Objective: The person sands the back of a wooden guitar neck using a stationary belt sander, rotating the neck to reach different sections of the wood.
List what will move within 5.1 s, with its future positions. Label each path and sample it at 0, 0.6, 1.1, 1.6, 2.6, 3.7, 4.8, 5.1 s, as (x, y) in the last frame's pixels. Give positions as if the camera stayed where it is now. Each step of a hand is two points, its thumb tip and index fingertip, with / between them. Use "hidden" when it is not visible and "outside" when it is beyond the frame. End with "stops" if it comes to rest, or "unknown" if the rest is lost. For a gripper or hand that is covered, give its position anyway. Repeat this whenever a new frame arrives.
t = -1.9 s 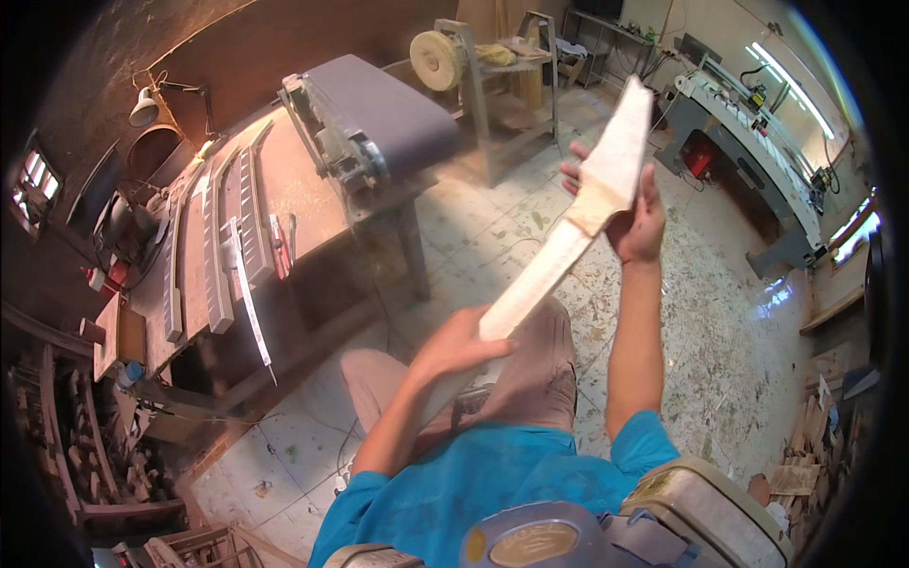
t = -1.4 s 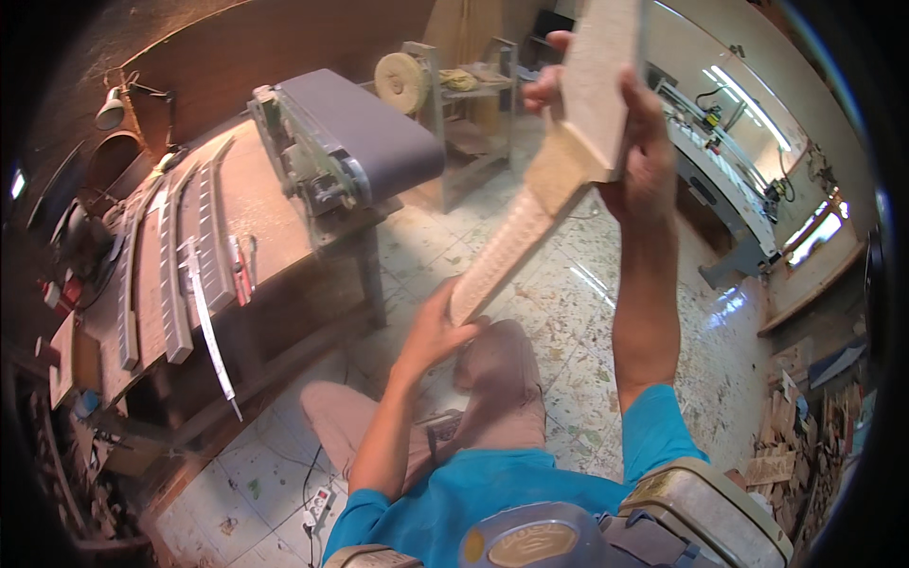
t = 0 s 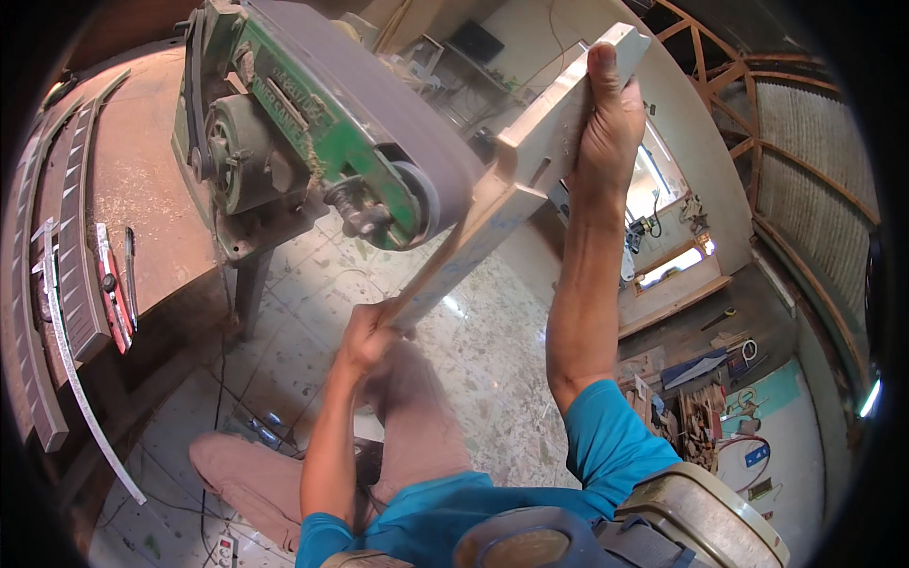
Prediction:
left hand: (398, 332)/(410, 318) (405, 336)/(416, 329) (405, 348)/(425, 330) (403, 353)/(428, 339) (401, 360)/(435, 344) (396, 348)/(391, 316) (393, 342)/(392, 309) (394, 340)/(396, 310)
right hand: (615, 53)/(584, 56) (609, 57)/(593, 64) (604, 60)/(594, 74) (598, 59)/(594, 76) (582, 60)/(588, 79) (607, 51)/(542, 46) (612, 48)/(571, 53) (602, 45)/(555, 56)

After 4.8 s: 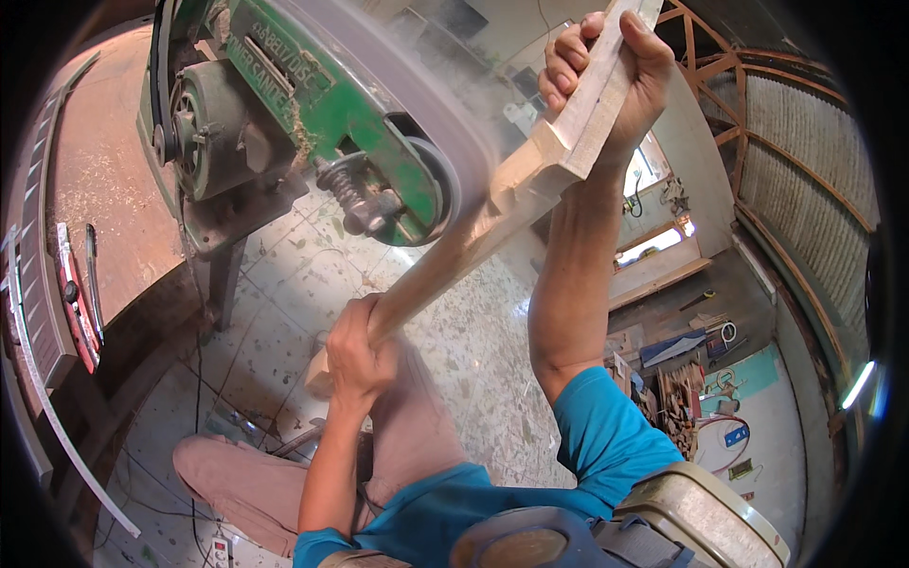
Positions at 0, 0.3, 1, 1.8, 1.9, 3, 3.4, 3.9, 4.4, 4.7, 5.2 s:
left hand: (381, 337)/(378, 301) (382, 335)/(383, 301) (383, 332)/(388, 301) (387, 331)/(386, 301) (387, 331)/(386, 301) (398, 339)/(403, 316) (406, 342)/(412, 316) (406, 347)/(419, 331) (398, 360)/(425, 341) (395, 360)/(420, 340) (383, 342)/(378, 308)
right hand: (642, 30)/(598, 29) (636, 25)/(582, 30) (616, 17)/(586, 29) (608, 11)/(583, 32) (608, 10)/(583, 31) (637, 23)/(579, 26) (627, 28)/(569, 29) (623, 28)/(593, 31) (619, 32)/(611, 55) (604, 21)/(612, 51) (647, 40)/(572, 10)

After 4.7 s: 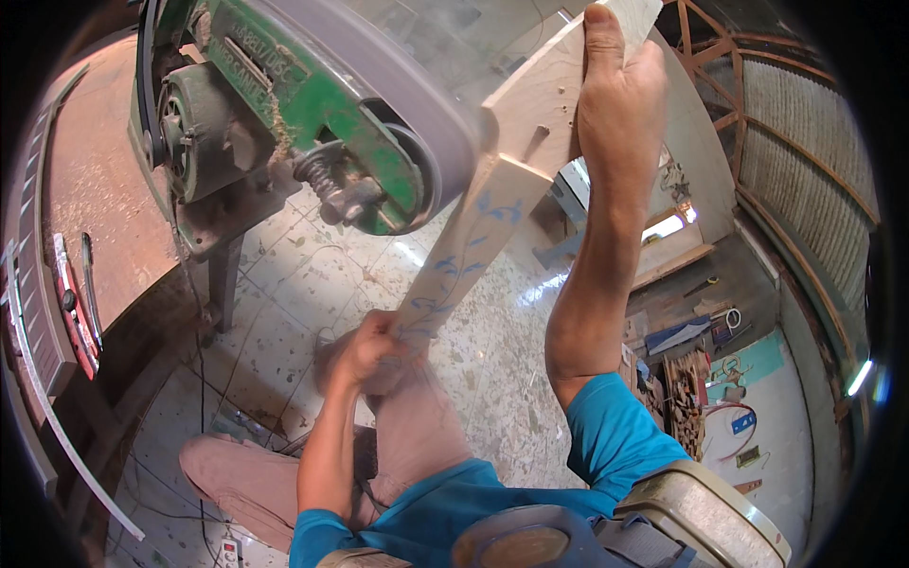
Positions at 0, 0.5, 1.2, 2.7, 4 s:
wooden guitar neck: (477, 234) (462, 235) (465, 238) (459, 229) (439, 220)
left hand: (396, 355)/(422, 335) (384, 337)/(377, 303) (385, 334)/(377, 305) (378, 332)/(380, 303) (380, 342)/(384, 314)
right hand: (593, 1)/(605, 33) (639, 19)/outside (648, 31)/outside outside/(559, 16) outside/(548, 16)

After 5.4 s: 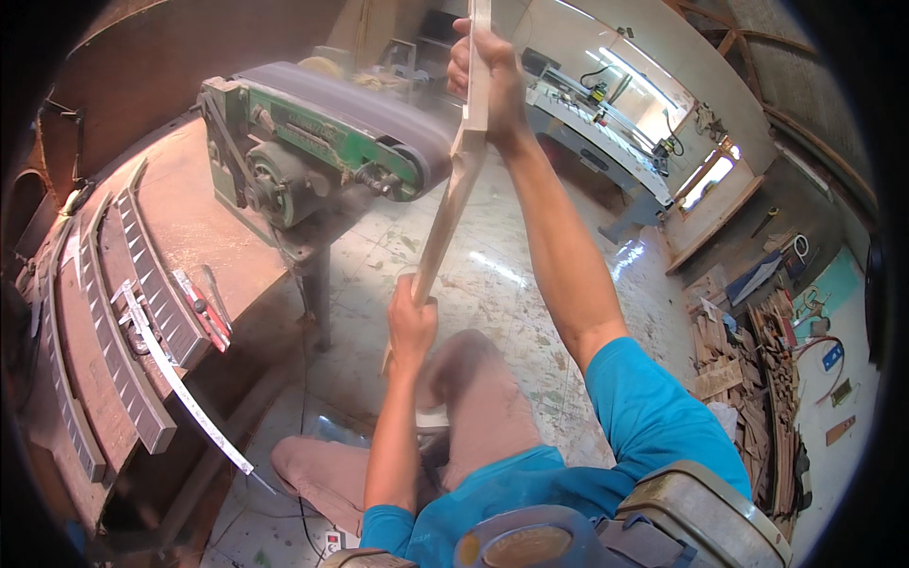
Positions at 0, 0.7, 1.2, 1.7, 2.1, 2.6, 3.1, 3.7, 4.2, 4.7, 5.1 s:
wooden guitar neck: (452, 206) (462, 207) (467, 211) (472, 213) (457, 207) (462, 213) (461, 217) (462, 216) (462, 211) (466, 207) (470, 211)
left hand: (424, 298)/(419, 281) (446, 298)/(448, 285) (449, 316)/(466, 300) (452, 322)/(474, 304) (444, 302)/(443, 288) (430, 306)/(422, 289) (431, 307)/(426, 288) (434, 307)/(430, 286) (439, 305)/(438, 285) (450, 303)/(452, 291) (457, 315)/(468, 296)
right hand: (484, 31)/(454, 28) (478, 28)/(485, 28) (467, 33)/(509, 37) (465, 46)/(512, 49) (462, 35)/(460, 34) (513, 45)/(455, 33) (512, 42)/(460, 31) (507, 37)/(463, 30) (493, 29)/(463, 29) (478, 30)/(467, 34) (466, 34)/(481, 43)

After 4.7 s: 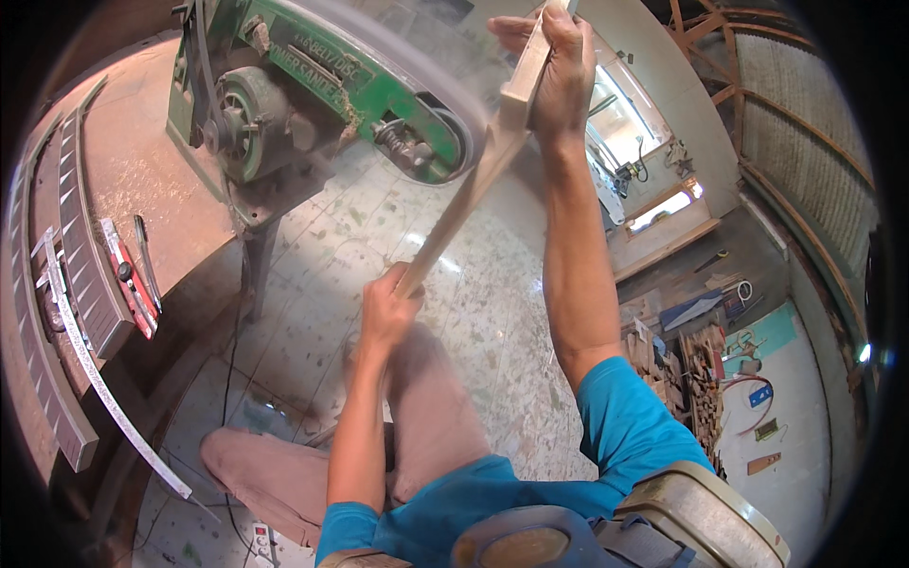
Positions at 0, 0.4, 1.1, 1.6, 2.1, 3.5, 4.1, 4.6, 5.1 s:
left hand: (413, 299)/(416, 285) (420, 313)/(433, 294) (422, 326)/(447, 306) (420, 309)/(423, 287) (406, 307)/(394, 285) (404, 307)/(404, 285) (408, 304)/(407, 282) (411, 303)/(412, 281) (415, 298)/(416, 279)
right hand: (556, 13)/(533, 13) (547, 12)/(545, 28) (535, 23)/(590, 47) (540, 15)/(525, 18) (608, 59)/(529, 12) (579, 29)/(525, 8) (567, 20)/(524, 12) (566, 18)/(525, 15) (558, 12)/(525, 17)

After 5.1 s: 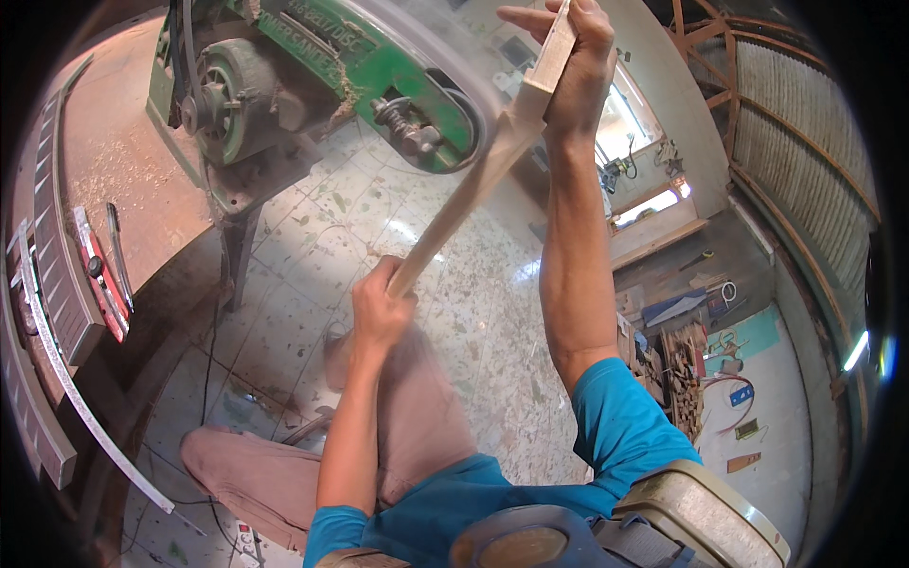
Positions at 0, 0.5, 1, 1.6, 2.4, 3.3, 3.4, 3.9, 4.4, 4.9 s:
wooden guitar neck: (472, 193) (473, 191) (480, 193) (468, 199) (471, 198) (469, 196) (469, 196) (466, 195) (466, 190) (445, 168)
left hand: (404, 292)/(406, 271) (411, 288)/(413, 272) (422, 304)/(430, 281) (389, 303)/(382, 279) (389, 313)/(382, 286) (388, 304)/(388, 280) (388, 304)/(389, 280) (391, 300)/(394, 277) (400, 295)/(400, 279) (426, 273)/(406, 253)
right hand: (586, 2)/(547, 3) outside/(551, 3) outside/(576, 18) (614, 39)/outside (609, 38)/(539, 5) (597, 21)/(538, 6) (597, 20)/(538, 6) (587, 10)/(538, 10) (580, 5)/(542, 19) (588, 60)/(564, 48)

